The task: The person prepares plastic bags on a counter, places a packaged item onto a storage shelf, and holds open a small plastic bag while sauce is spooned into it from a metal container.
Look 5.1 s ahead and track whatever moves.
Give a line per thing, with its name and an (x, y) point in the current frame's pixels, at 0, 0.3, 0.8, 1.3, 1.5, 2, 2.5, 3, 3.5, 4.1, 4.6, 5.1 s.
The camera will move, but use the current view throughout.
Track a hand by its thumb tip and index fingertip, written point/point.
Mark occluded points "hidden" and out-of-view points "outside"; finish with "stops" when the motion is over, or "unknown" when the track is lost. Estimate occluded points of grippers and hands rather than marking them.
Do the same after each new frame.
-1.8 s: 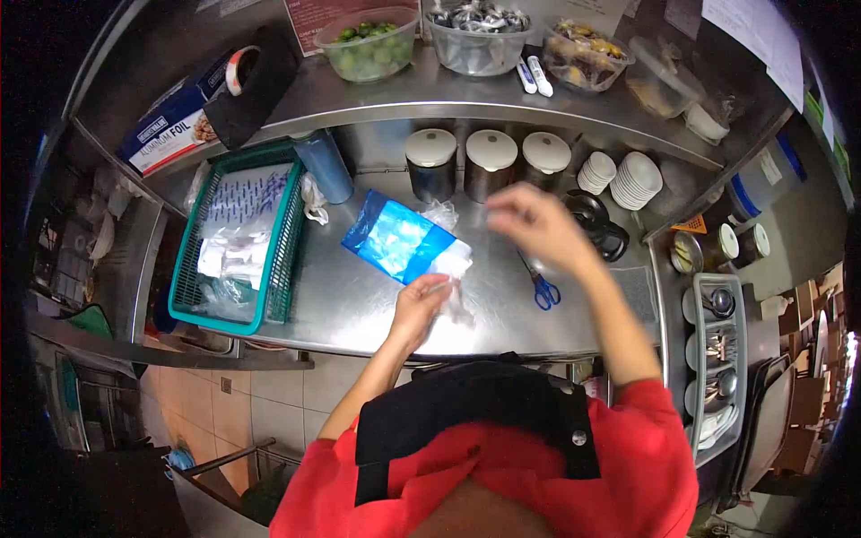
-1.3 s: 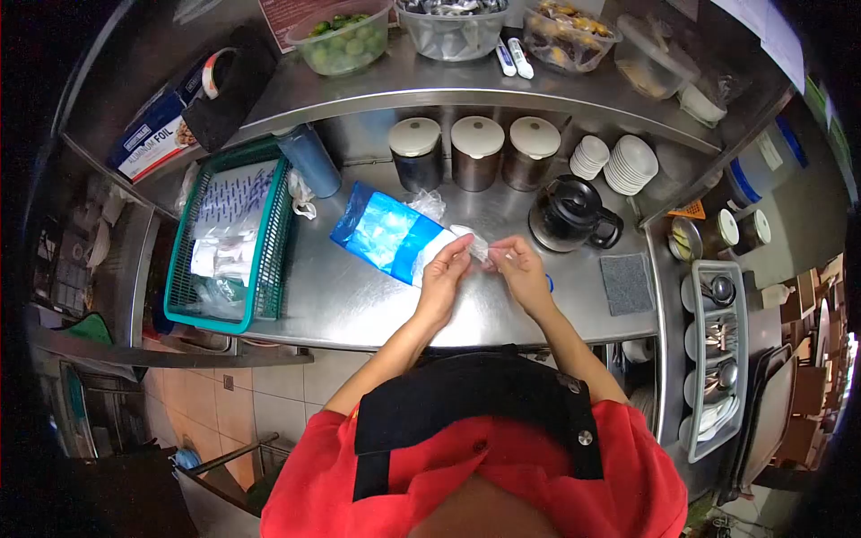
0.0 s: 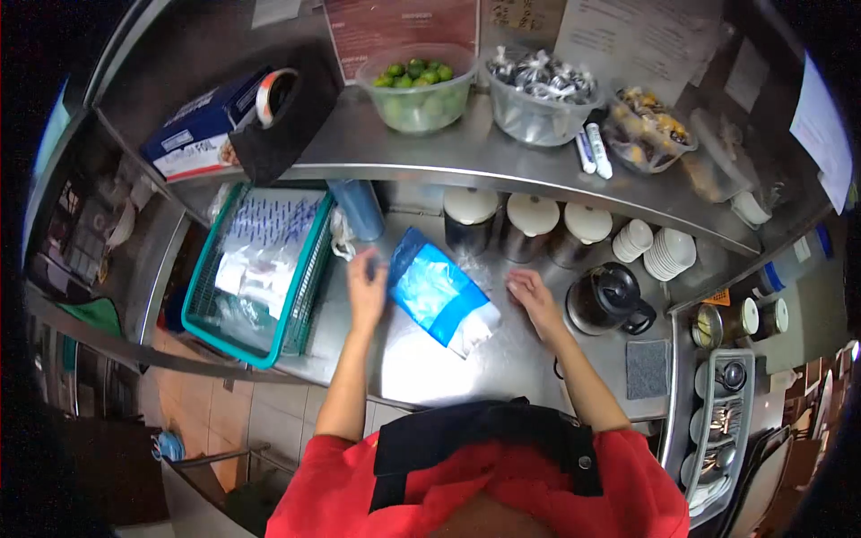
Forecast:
white plastic carrier bag: (343, 238) (343, 232) (342, 267) (479, 397) (516, 364) (534, 403) (510, 411) (543, 374) (551, 372) (551, 380) (531, 388) (544, 394)
glass coffee pot with black lid and handle: (605, 299) (605, 299) (605, 299) (605, 299) (605, 299) (605, 299) (605, 299) (605, 299) (605, 299) (614, 322) (582, 388) (545, 386)
left hand: (385, 267)/(374, 250) (358, 252)/(350, 240) (356, 298)/(351, 292) (418, 378)/(435, 397) (397, 360)/(385, 346) (509, 375)/(513, 375) (471, 383)/(472, 365) (497, 384)/(511, 376) (476, 371)/(494, 364) (491, 380)/(512, 361) (504, 382)/(517, 344) (532, 410)/(573, 380)
right hand: (514, 287)/(513, 272) (520, 332)/(516, 322) (478, 350)/(475, 331) (470, 358)/(461, 347) (541, 324)/(541, 309) (559, 368)/(562, 349) (570, 362)/(573, 371) (563, 368)/(575, 323) (636, 335)/(641, 317) (643, 341)/(640, 349) (625, 416)/(623, 417) (553, 414)/(555, 416)

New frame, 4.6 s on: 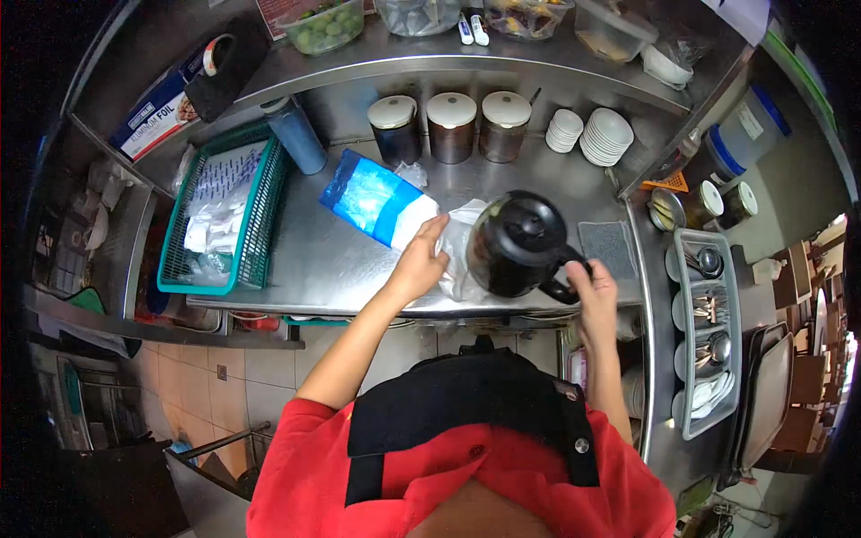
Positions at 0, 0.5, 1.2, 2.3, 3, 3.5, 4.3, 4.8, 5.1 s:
white plastic carrier bag: (461, 249) (459, 226) (482, 239) (485, 192) (473, 238) (467, 235) (471, 235) stops
glass coffee pot with black lid and handle: (518, 245) (488, 262) (482, 249) (487, 202) (479, 238) (473, 237) (475, 237) (477, 229) (477, 229)
left hand: (439, 255)/(445, 215) (464, 266)/(496, 224) (467, 282)/(461, 262) (485, 238)/(497, 230) (488, 329)/(492, 337) (476, 329)/(481, 313) (500, 330)/(505, 320) (508, 322)/(506, 301) (525, 320)/(526, 309)
right hand: (570, 263)/(570, 267) (499, 283)/(503, 288) (504, 277)/(503, 260) (504, 239)/(507, 223) (490, 271)/(493, 259) (489, 271)/(493, 258) (506, 248)/(505, 243) (503, 263)/(503, 240) (487, 268)/(495, 241)

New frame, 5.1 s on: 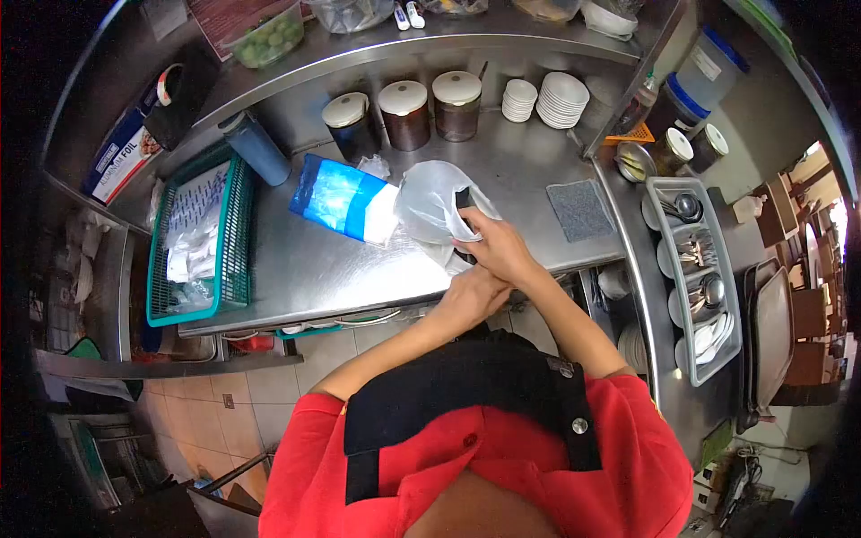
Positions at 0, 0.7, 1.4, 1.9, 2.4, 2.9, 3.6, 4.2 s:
left hand: (506, 288)/(505, 277) (458, 256)/(461, 252) (490, 273)/(501, 258) (468, 247)/(473, 234) (463, 246)/(466, 235) (470, 250)/(470, 238) (457, 226)/(455, 220) (476, 255)/(472, 255)
right hand: (458, 242)/(462, 215) (501, 244)/(492, 222) (491, 261)/(484, 255) (489, 248)/(485, 243) (478, 251)/(474, 234) (485, 235)/(483, 224) (473, 239)/(473, 248) (473, 236)/(474, 247)

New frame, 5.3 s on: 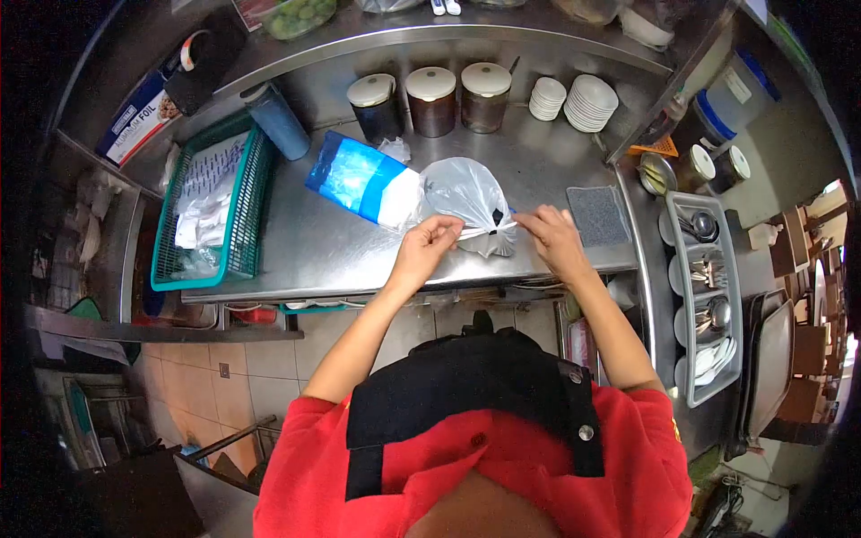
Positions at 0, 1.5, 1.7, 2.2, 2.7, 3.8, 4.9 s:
left hand: (461, 229)/(463, 225) (497, 221)/(496, 220) (492, 210)/(484, 216) (488, 232)/(492, 205) (478, 233)/(476, 213) (473, 233)/(471, 223) (475, 254)/(458, 239)
right hand: (529, 230)/(518, 217) (503, 226)/(504, 213) (499, 218)/(501, 210) (499, 218)/(498, 212) (492, 233)/(491, 224) (481, 225)/(480, 223) (497, 232)/(490, 235)

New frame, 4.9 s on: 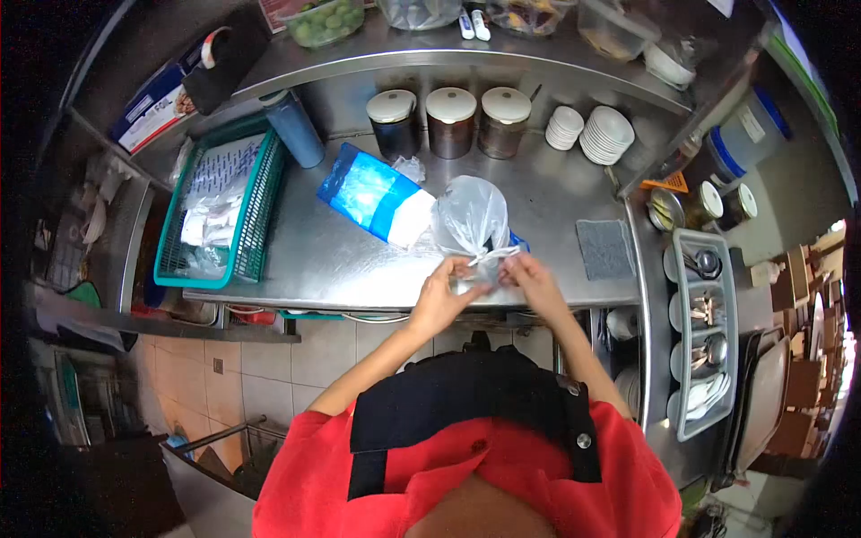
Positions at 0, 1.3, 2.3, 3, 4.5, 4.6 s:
white plastic carrier bag: (471, 222) (212, 408) (54, 337) (72, 203) hidden hidden
left hand: (483, 283)/(467, 267) (215, 445)/(206, 435) (50, 359)/(51, 355) (64, 212)/(66, 207) (49, 304)/(46, 295) (53, 341)/(50, 337)
right hand: (506, 263)/(499, 265) (288, 309)/(286, 303) (72, 308)/(66, 281) (65, 324)/(67, 293) (75, 336)/(72, 301) (92, 348)/(93, 313)

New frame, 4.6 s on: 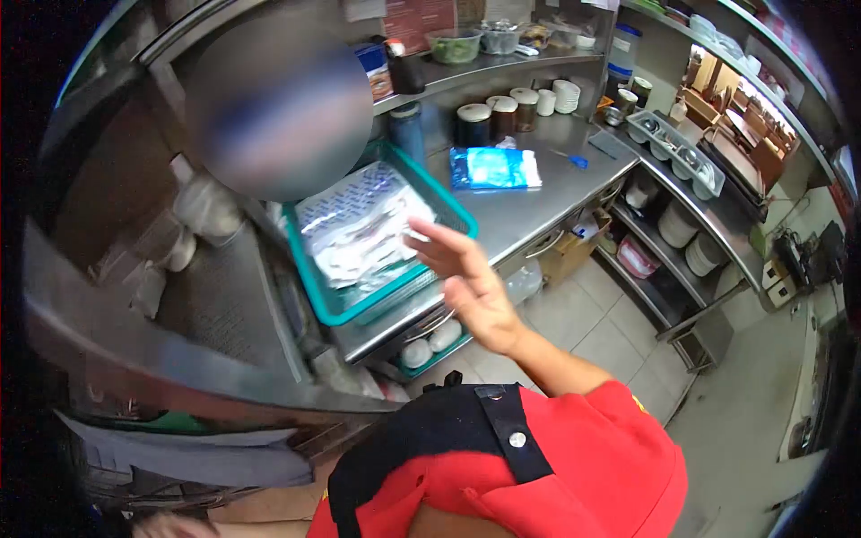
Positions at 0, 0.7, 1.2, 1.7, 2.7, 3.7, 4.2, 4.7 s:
metal sauce container: (639, 93) (639, 93) (639, 93) (639, 93) (650, 84) (564, 131) (558, 134) (557, 130)
round white container lid: (643, 83) (643, 83) (643, 83) (643, 83) (656, 74) (566, 113) (571, 104) (551, 84)
left hand: (138, 528)/(128, 519) (595, 184)/(618, 194) (618, 131)/(630, 133) (621, 115)/(620, 123) (611, 120)/(606, 126) (581, 137)/(577, 139) (581, 119)/(578, 112) (546, 84)/(542, 85)
right hand: (446, 287)/(422, 227) (642, 228)/(641, 215) (665, 166)/(675, 154) (648, 99)/(668, 99) (646, 79)/(659, 77) (566, 129)/(571, 110) stops

